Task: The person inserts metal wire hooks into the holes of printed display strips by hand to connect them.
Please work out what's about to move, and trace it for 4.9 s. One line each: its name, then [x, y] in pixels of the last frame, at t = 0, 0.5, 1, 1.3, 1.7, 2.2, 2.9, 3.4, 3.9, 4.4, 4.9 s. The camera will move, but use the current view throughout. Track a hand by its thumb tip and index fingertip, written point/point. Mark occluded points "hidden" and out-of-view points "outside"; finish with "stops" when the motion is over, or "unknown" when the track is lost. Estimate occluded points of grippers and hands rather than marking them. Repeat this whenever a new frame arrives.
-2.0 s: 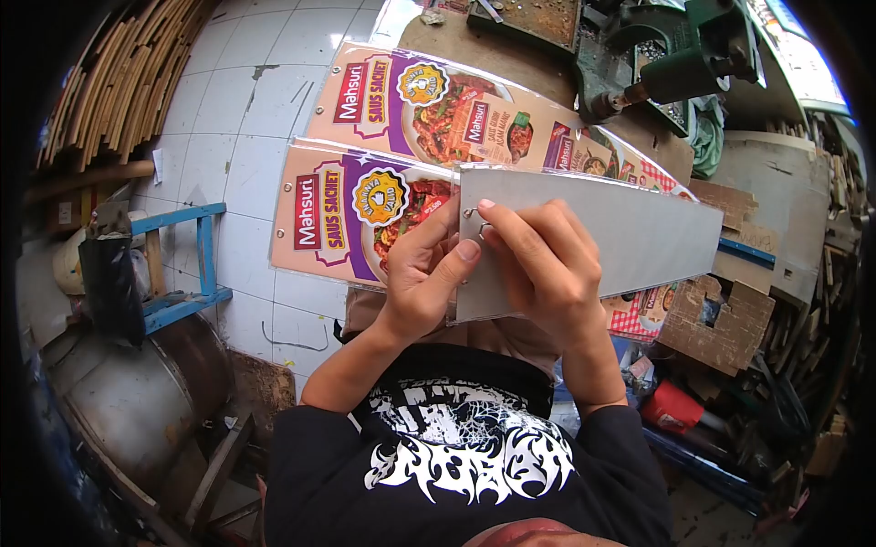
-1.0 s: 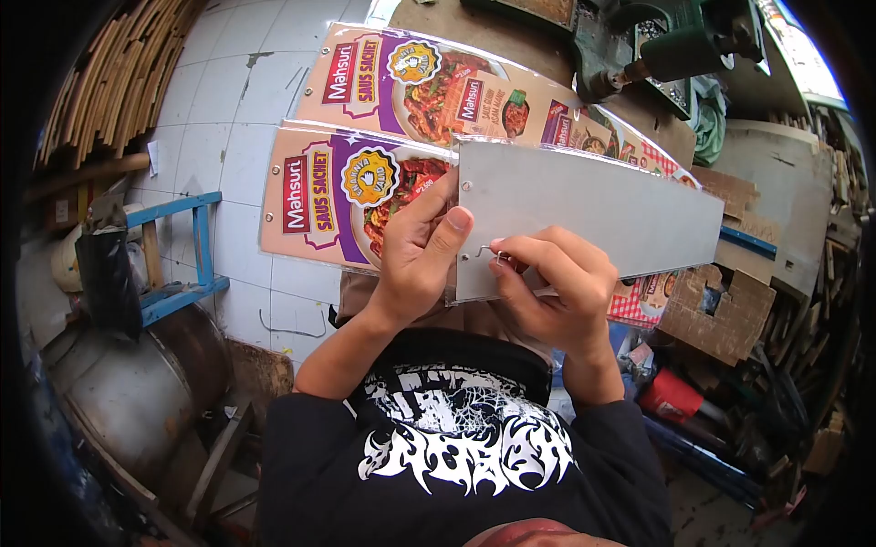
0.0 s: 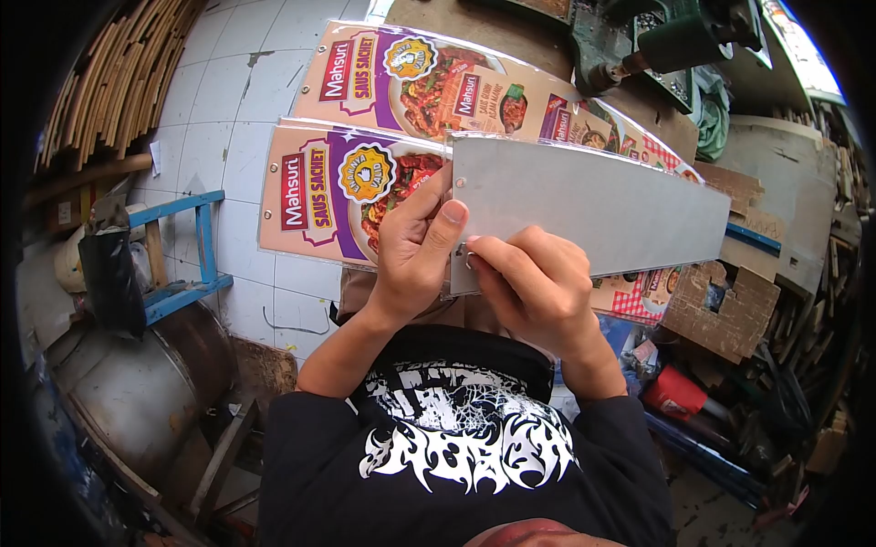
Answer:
small metal wire hook: [468, 252] [474, 259] [473, 273] [478, 263] [477, 251] [480, 252] [472, 247] stops

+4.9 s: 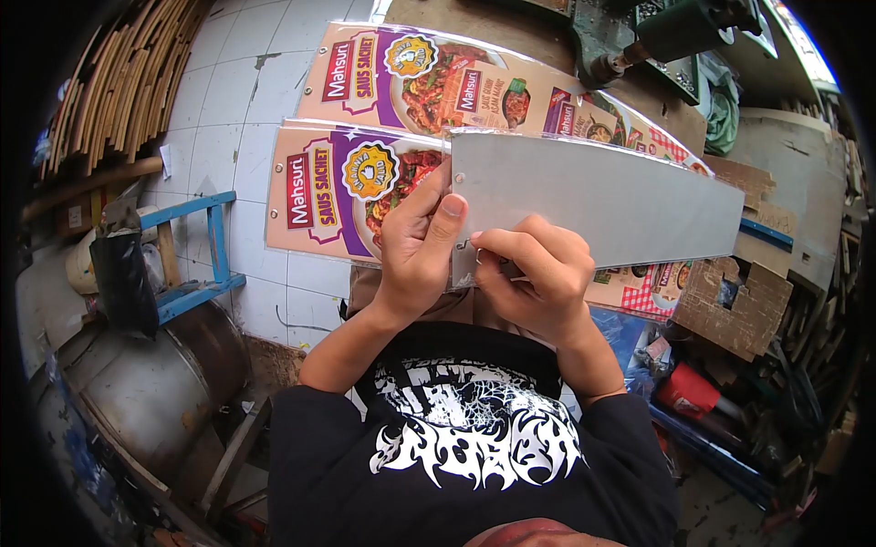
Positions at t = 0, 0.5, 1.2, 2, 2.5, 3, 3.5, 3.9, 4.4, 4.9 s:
small metal wire hook: [474, 245] [467, 247] [476, 251] [476, 252] [467, 254] [471, 255] [475, 251] [479, 256] [483, 259] [507, 247]
right hand: [488, 250]/[483, 239] [482, 255]/[477, 242] [486, 253]/[482, 243] [486, 254]/[482, 244] [482, 256]/[475, 245] [484, 258]/[478, 246] [487, 254]/[483, 241] [488, 258]/[485, 248] [492, 259]/[487, 251] [511, 253]/[512, 244]

